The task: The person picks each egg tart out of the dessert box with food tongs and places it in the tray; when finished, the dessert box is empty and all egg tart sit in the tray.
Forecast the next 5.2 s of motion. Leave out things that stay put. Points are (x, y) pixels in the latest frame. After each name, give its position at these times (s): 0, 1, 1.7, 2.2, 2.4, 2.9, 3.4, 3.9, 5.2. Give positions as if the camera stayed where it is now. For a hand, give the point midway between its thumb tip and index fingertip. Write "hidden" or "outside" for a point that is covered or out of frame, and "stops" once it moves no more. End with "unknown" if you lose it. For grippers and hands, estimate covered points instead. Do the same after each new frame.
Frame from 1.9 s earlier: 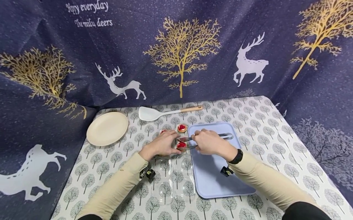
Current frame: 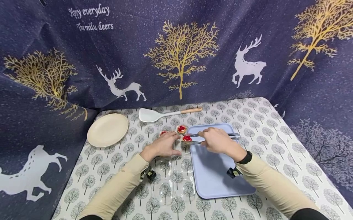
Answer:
metal food tongs: (210, 137) (221, 136) (223, 136) (224, 137) (225, 137) (222, 133) (217, 129) (211, 125) (205, 125)
egg tart with red topping: (187, 139) (198, 133) (202, 135) (201, 137) stops
right hand: (200, 141) (211, 137) (214, 138) (214, 137) (215, 137) (212, 132) (206, 127) (200, 125) (194, 126)

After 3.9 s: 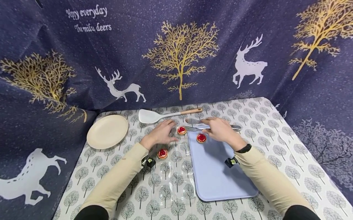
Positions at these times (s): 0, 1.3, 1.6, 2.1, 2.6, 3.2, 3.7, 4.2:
metal food tongs: (212, 126) (205, 126) (204, 126) (201, 126) (199, 126) (199, 127) (201, 126) (205, 125)
right hand: (201, 126) (194, 127) (193, 128) (193, 130) (191, 131) (191, 131) (193, 130) (195, 127)

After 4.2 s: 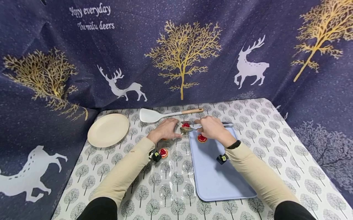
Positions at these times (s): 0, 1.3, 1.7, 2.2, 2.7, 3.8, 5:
metal food tongs: (206, 125) (228, 130) (233, 131) (237, 134) (240, 137) (240, 139) (233, 137)
egg tart with red topping: (186, 126) (205, 128) (209, 129) (213, 131) (216, 133) (216, 137) (216, 137)
right hand: (196, 127) (217, 130) (222, 131) (225, 133) (229, 136) (230, 138) (222, 136)

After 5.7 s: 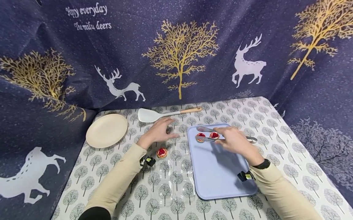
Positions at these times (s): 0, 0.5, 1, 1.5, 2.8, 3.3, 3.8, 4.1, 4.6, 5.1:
metal food tongs: (226, 136) (217, 136) (209, 136) (200, 138) (189, 144) (188, 145) (187, 145) (185, 145) (181, 146) (180, 147)
left hand: (176, 128) (172, 133) (169, 137) (164, 142) (163, 147) (162, 148) (163, 150) stops
right hand: (214, 136) (205, 136) (197, 137) (189, 139) (178, 146) (177, 147) (177, 148) (175, 149) (174, 152) (174, 152)

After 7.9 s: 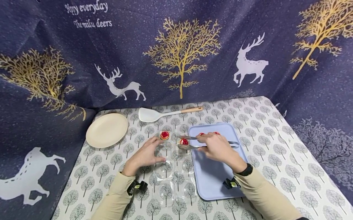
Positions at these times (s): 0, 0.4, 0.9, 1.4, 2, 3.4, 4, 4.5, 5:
metal food tongs: (208, 143) (216, 144) (223, 147) (231, 150) (230, 150) (208, 134) (197, 131) (191, 129) (187, 129)
egg tart with red topping: (184, 143) (191, 142) (199, 145) (205, 147) stops
left hand: (164, 151) (164, 151) (164, 151) (164, 151) (164, 151) (162, 135) (163, 132) stops
right hand: (197, 144) (204, 145) (212, 147) (219, 149) (218, 148) (196, 134) (186, 132) (181, 131) (177, 131)

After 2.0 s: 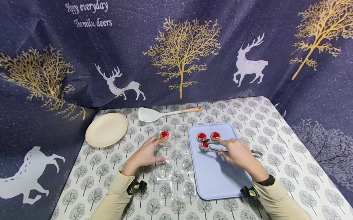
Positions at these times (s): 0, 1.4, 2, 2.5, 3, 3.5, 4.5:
metal food tongs: (229, 150) (208, 134) (196, 130) (191, 128) (187, 129) (185, 129) (181, 130)
left hand: (164, 151) (162, 135) (162, 132) (163, 130) (164, 131) stops
right hand: (218, 148) (196, 134) (186, 132) (181, 131) (177, 130) (176, 135) (173, 136)

